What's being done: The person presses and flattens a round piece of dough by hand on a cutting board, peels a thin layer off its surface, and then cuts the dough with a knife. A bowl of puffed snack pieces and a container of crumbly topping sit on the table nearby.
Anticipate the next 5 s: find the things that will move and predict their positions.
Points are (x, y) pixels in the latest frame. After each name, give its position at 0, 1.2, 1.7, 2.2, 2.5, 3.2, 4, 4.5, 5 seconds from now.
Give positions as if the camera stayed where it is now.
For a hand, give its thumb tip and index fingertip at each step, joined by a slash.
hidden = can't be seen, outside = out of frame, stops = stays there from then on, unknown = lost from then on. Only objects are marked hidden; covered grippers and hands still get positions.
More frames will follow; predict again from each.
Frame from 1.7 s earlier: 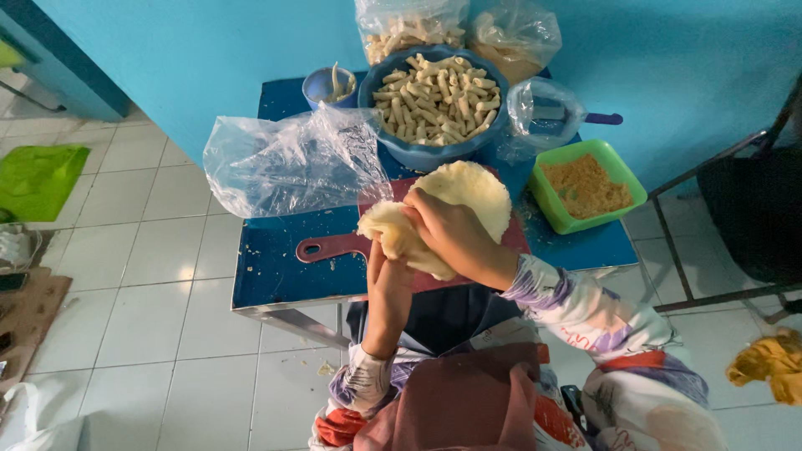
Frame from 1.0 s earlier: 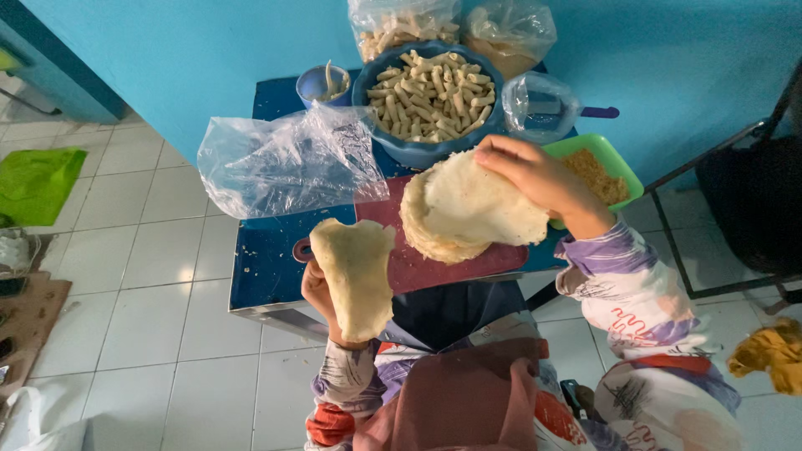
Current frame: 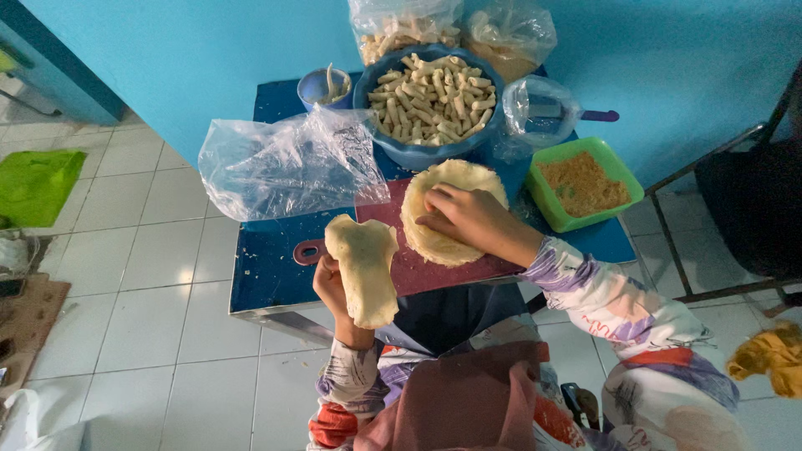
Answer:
thin round dough sheet: (365, 266) (421, 250) (416, 237) (412, 244) (414, 250) (413, 234) (479, 196) (493, 178) (463, 191)
thin round dough sheet: hidden hidden hidden hidden hidden hidden (362, 268) (347, 273) (357, 272)
left hand: (340, 259)/(357, 241) (398, 244)/(395, 231) (403, 248)/(400, 220) (403, 247)/(391, 231) (398, 247)/(388, 231) (367, 252)/(390, 237) (333, 260)/(348, 238) (319, 259)/(337, 243) (329, 261)/(347, 242)
right hand: (421, 223)/(437, 210) (440, 253)/(435, 229) (420, 271)/(419, 227) (423, 238)/(417, 233) (421, 235)/(423, 234) (418, 192)/(423, 185) (492, 135)/(482, 149) (516, 117)/(501, 129) (436, 214)/(436, 204)

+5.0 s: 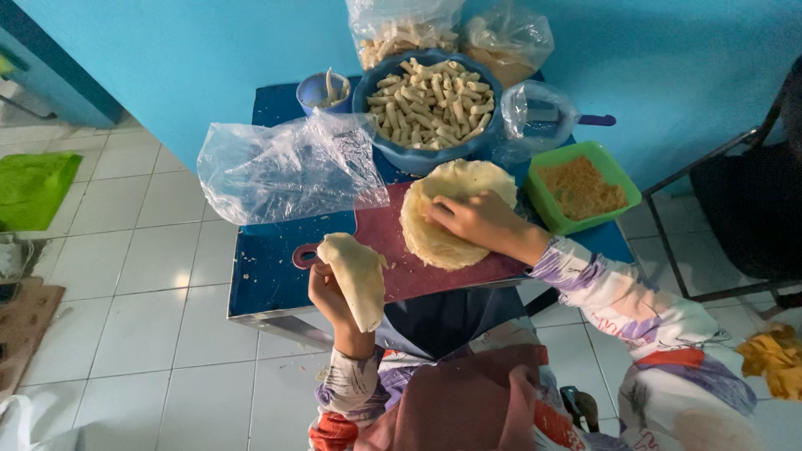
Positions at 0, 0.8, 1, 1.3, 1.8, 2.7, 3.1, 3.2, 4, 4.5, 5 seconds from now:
thin round dough sheet: (461, 194) (450, 214) (449, 214) (447, 213) (452, 206) hidden hidden hidden hidden hidden hidden
thin round dough sheet: (356, 276) (362, 274) (364, 274) (365, 272) (413, 263) (454, 195) (455, 211) stops
left hand: (327, 264)/(346, 246) (336, 263)/(357, 245) (338, 262)/(359, 245) (341, 258)/(359, 242) (391, 248)/(406, 239) (421, 192)/(415, 168) (420, 201)/(427, 180) (418, 201)/(422, 178) (433, 203)/(408, 170) (477, 212)/(471, 177) (498, 227)/(499, 190)
right hand: (434, 218)/(435, 207) (450, 202)/(451, 197) (461, 246)/(467, 234) (458, 251)/(456, 223) (431, 225)/(418, 199) (485, 165)/(487, 172) (479, 188)/(485, 177) (480, 187)/(486, 173) (467, 193)/(466, 169) (579, 99)/(575, 102) (581, 133)/(557, 99)

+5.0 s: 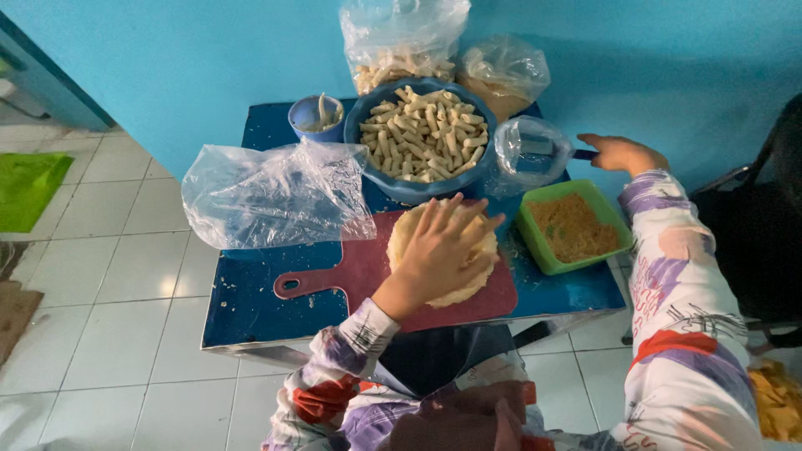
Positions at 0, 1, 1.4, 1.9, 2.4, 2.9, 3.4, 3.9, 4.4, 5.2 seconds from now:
knife with purple handle: (560, 150) (572, 82) (599, 52) (302, 279) (378, 203) (617, 155) (575, 169) (506, 192) (458, 269) (455, 267)
small clear plastic bag: (530, 153) (536, 143) (537, 164) stops
left hand: (490, 257)/(492, 219) (454, 247)/(446, 208) (453, 245)/(447, 209) (502, 220)/(487, 214) (455, 230)/(457, 215) (455, 245)/(460, 225) (453, 245)/(464, 227) (428, 249)/(418, 221) (435, 282)/(418, 240) (427, 270)/(407, 232)
right hand: (576, 164)/(553, 128) (585, 100)/(603, 103) (594, 78)/(594, 87) (379, 313)/(391, 278) (425, 251)/(433, 243) (618, 167)/(621, 155) (585, 177)/(581, 163) (568, 260)/(556, 220) (509, 352)/(481, 299) (508, 354)/(478, 297)

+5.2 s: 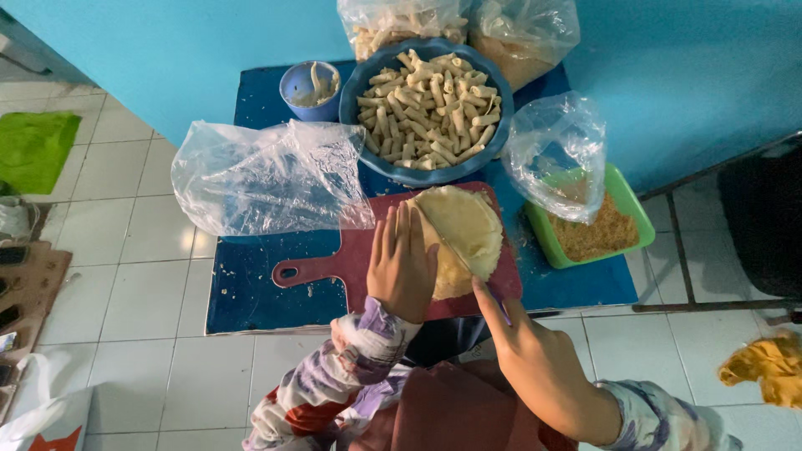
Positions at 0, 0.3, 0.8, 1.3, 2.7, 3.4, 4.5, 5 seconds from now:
knife with purple handle: (459, 257) (457, 254) (459, 251) (459, 238) (452, 216) (441, 212) (430, 196) (450, 219)
left hand: (433, 248)/(412, 208) (444, 254)/(418, 211) (448, 247)/(420, 206) (448, 238)/(422, 198) (445, 218)/(417, 184) (445, 211)/(414, 179) (447, 212)/(416, 179) (452, 214)/(419, 180)
right hand: (512, 334)/(484, 280) (509, 330)/(481, 277) (510, 323)/(484, 273) (508, 302)/(487, 259) (492, 254)/(473, 223) (489, 261)/(463, 222) (467, 235)/(447, 205) (492, 262)/(468, 223)

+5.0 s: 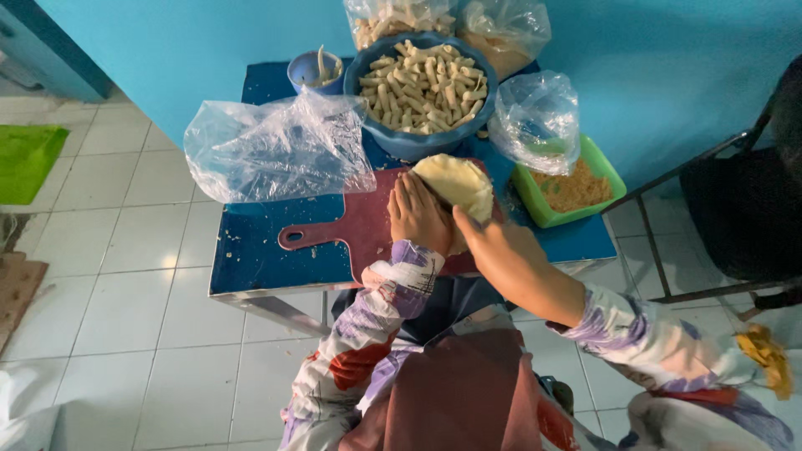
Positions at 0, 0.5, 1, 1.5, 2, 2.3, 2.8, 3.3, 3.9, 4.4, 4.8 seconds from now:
knife with purple handle: (441, 203) (454, 213) (436, 200) (449, 212) (457, 218) (447, 209) (466, 228) (476, 244) (477, 247) (462, 232) (465, 232)
left hand: (441, 207)/(410, 174) (437, 208)/(412, 177) (439, 207)/(409, 175) (438, 206)/(409, 173) (437, 209)/(409, 175) (438, 212)/(409, 173) (442, 211)/(414, 176) (467, 203)/(467, 186) (469, 209)/(471, 191) (453, 228)/(446, 205) (455, 250)/(455, 238)
right hand: (481, 243)/(457, 207) (513, 266)/(480, 224) (475, 237)/(449, 204) (495, 259)/(470, 222) (514, 277)/(486, 237) (493, 260)/(469, 224) (517, 290)/(499, 248) (506, 288)/(509, 266) (489, 281)/(509, 278) (489, 277)/(507, 272) (500, 290)/(518, 285)

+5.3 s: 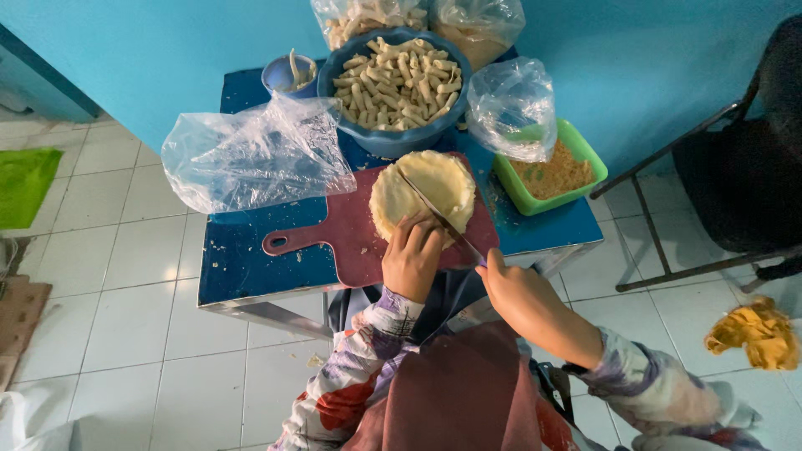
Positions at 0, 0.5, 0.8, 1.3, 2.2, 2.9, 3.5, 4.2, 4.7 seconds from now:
left hand: (438, 239)/(440, 231) (439, 233)/(439, 225) (438, 235)/(439, 226) (435, 231)/(437, 222) (418, 196)/(410, 185) (417, 194)/(387, 161) stops
right hand: (478, 275)/(498, 271) (469, 253)/(488, 251) (485, 277)/(504, 272) (475, 263)/(494, 258) (462, 248)/(478, 245) (462, 253)/(479, 251) (463, 254)/(478, 249) (474, 270)/(491, 267) (459, 250)/(475, 247)

